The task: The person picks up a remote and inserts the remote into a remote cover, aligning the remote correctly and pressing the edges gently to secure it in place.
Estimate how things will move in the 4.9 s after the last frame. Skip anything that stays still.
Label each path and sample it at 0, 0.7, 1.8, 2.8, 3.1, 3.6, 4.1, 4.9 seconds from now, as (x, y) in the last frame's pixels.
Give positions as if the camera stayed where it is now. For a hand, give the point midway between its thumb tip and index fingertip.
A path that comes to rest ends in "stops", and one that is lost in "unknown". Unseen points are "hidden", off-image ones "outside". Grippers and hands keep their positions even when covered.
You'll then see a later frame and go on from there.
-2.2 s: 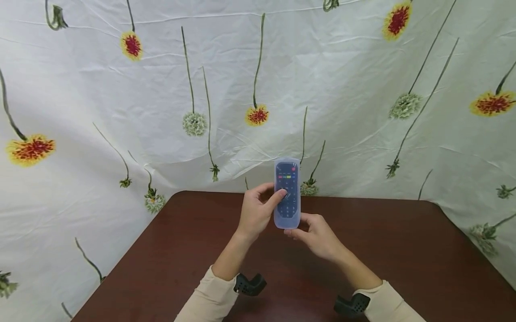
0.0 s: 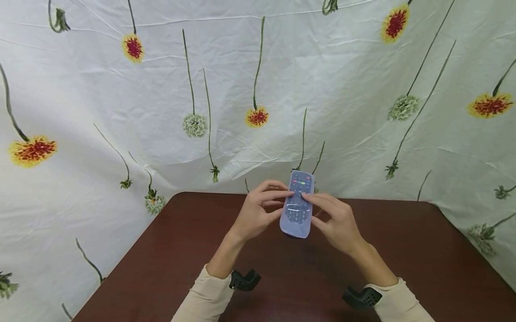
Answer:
black remote control: (298, 203) (302, 199) (302, 203) (300, 207) (297, 210) (296, 214) (296, 214) (302, 205)
translucent silicone remote cover: (298, 205) (302, 198) (302, 208) (301, 213) (299, 214) (297, 217) (298, 216) (303, 206)
left hand: (281, 202) (287, 207) (284, 193) (280, 204) (275, 200) (274, 192) (270, 193) (277, 189)
right hand: (294, 206) (294, 208) (295, 202) (292, 206) (288, 209) (286, 211) (284, 212) (293, 204)

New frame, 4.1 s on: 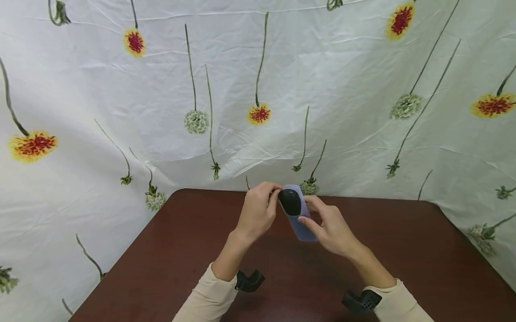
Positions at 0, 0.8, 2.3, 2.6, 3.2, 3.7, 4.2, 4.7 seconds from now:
black remote control: (298, 212) (304, 203) (301, 207) (306, 211) (306, 218) (310, 219) (310, 219) (307, 213)
translucent silicone remote cover: (300, 214) (305, 204) (299, 211) (303, 214) (304, 221) (309, 222) (308, 221) (305, 214)
left hand: (272, 190) (279, 187) (287, 201) (290, 205) (291, 210) (294, 210) (296, 214) (294, 207)
right hand: (286, 210) (294, 202) (299, 199) (302, 205) (306, 210) (310, 196) stops

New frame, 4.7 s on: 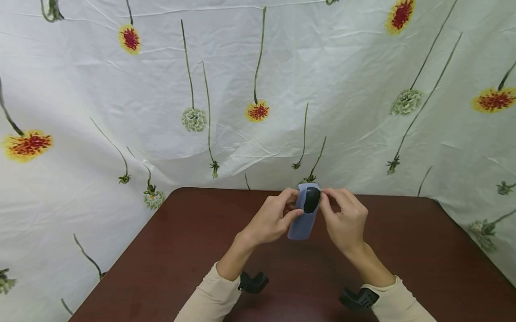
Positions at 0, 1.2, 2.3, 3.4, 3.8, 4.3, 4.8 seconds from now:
black remote control: (306, 211) (304, 201) (309, 214) (309, 218) (307, 214) (308, 205) (308, 199)
translucent silicone remote cover: (305, 212) (305, 199) (309, 214) (309, 218) (307, 214) (308, 205) (308, 199)
left hand: (293, 205) (285, 198) (291, 199) (295, 205) (293, 202) stops
right hand: (312, 192) (293, 206) (295, 205) (299, 210) (299, 206) stops

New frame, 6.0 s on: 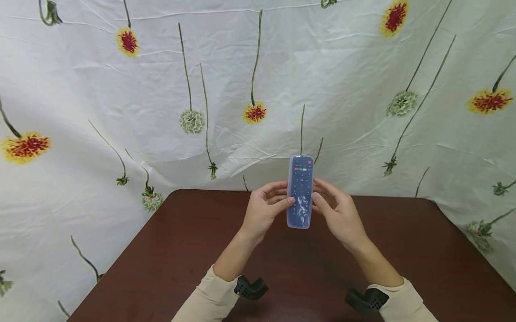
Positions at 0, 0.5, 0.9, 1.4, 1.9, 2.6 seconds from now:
black remote control: (301, 191) (300, 196) (295, 206) (296, 224) (294, 238) (293, 245)
translucent silicone remote cover: (300, 191) (300, 196) (295, 206) (296, 224) (294, 238) (293, 245)
left hand: (282, 192) (284, 197) (281, 204) (283, 223) (280, 235) (279, 240)
right hand: (303, 186) (298, 192) (293, 199) (293, 214) (290, 228) (290, 236)

